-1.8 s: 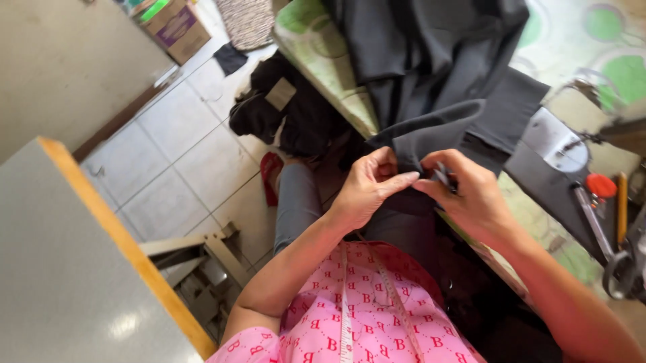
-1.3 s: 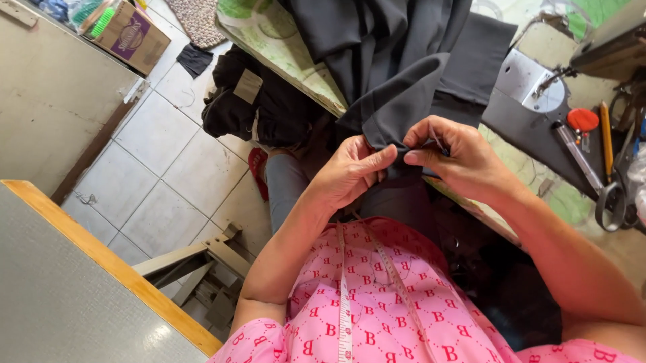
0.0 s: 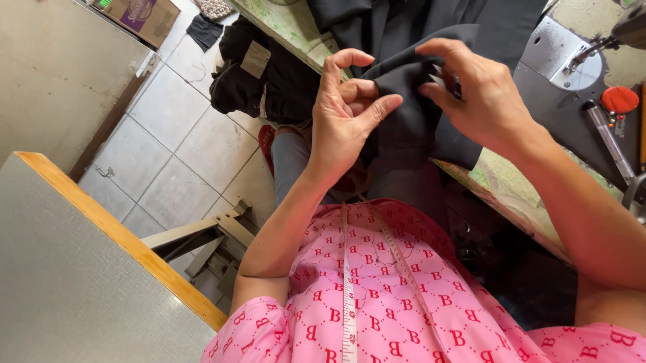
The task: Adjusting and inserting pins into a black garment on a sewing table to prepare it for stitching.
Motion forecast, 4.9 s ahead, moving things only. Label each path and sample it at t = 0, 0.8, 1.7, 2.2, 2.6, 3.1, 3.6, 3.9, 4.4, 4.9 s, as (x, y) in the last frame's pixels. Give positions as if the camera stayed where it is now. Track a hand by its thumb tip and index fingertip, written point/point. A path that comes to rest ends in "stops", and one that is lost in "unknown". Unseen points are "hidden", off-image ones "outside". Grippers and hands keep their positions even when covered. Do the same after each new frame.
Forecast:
black garment: (419, 61) (422, 56) (424, 56) (426, 53) (424, 58) (424, 59) (425, 56) (425, 59) (420, 70) (421, 78)
small thread snips: (446, 81) (427, 92) (424, 103) (424, 105) (421, 107) (421, 112) (444, 113) (429, 134) (480, 98) (432, 153)
left hand: (399, 99)/(368, 67) (395, 115)/(405, 82) (402, 106)/(408, 86) (400, 100)/(399, 83) (402, 105)/(403, 84) (404, 110)/(405, 89) (407, 107)/(401, 93) (406, 115)/(410, 98) (397, 127)/(376, 114) (408, 146)/(399, 142)
right hand: (427, 89)/(422, 53) (425, 97)/(427, 88) (417, 112)/(425, 101) (420, 112)/(428, 107) (420, 110)/(426, 102) (417, 117)/(420, 108) (411, 122)/(427, 102) (422, 123)/(432, 110) (439, 90)/(476, 91) (417, 173)/(431, 134)

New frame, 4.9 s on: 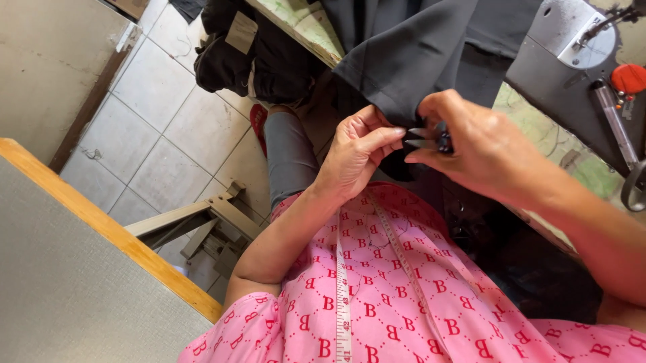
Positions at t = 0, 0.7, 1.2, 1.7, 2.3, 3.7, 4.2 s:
black garment: (419, 55) (414, 61) (408, 11) outside (411, 3) (414, 7) (417, 10)
small thread snips: (429, 138) (468, 48) (420, 25) (401, 44) (405, 42) (406, 53) (405, 55)
left hand: (404, 132)/(394, 127) (402, 82)/(386, 50) (377, 35)/(374, 4) (376, 40)/(379, 6) (379, 41)/(376, 4) (382, 45)/(384, 4) (386, 48)/(382, 5)
right hand: (412, 160)/(428, 118) (443, 55)/(442, 17) (425, 35)/(431, 26) (408, 48)/(407, 39) (412, 41)/(408, 38) (412, 51)/(415, 52) (404, 56)/(408, 52)

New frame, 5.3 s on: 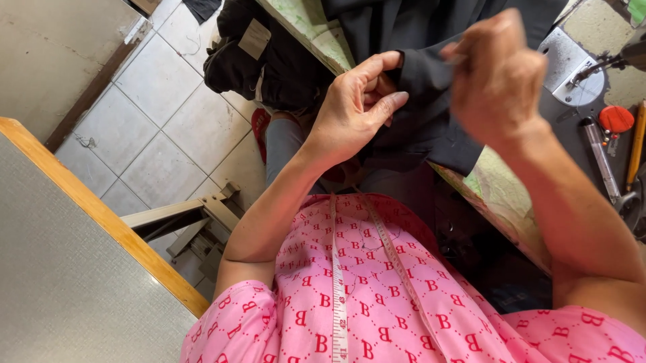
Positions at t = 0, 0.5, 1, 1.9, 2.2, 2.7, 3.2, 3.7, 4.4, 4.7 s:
black garment: (424, 55) (442, 63) (449, 73) (445, 73) (448, 74) (440, 49) (462, 61) (428, 70) (448, 14) (453, 54)
small thread snips: hidden (390, 154) (547, 100) (485, 123) (506, 132) (487, 143) (497, 125) (468, 131) hidden hidden
left hand: (406, 98)/(410, 60) (402, 67)/(391, 30) (443, 118)/(434, 118) (441, 133)/(453, 119) (460, 128)/(462, 127) (461, 84)/(480, 84) (451, 111)/(471, 99) (395, 118)/(399, 113) (372, 185)/(350, 169) (385, 117)/(390, 104)
right hand: (472, 58)/(465, 43) (377, 152)/(395, 130) (497, 109)/(512, 99) (454, 128)/(464, 128) (473, 127)/(487, 132) (453, 144)/(464, 148) (435, 133)/(468, 91) (433, 147)/(439, 126) (384, 77)/(377, 87) unknown

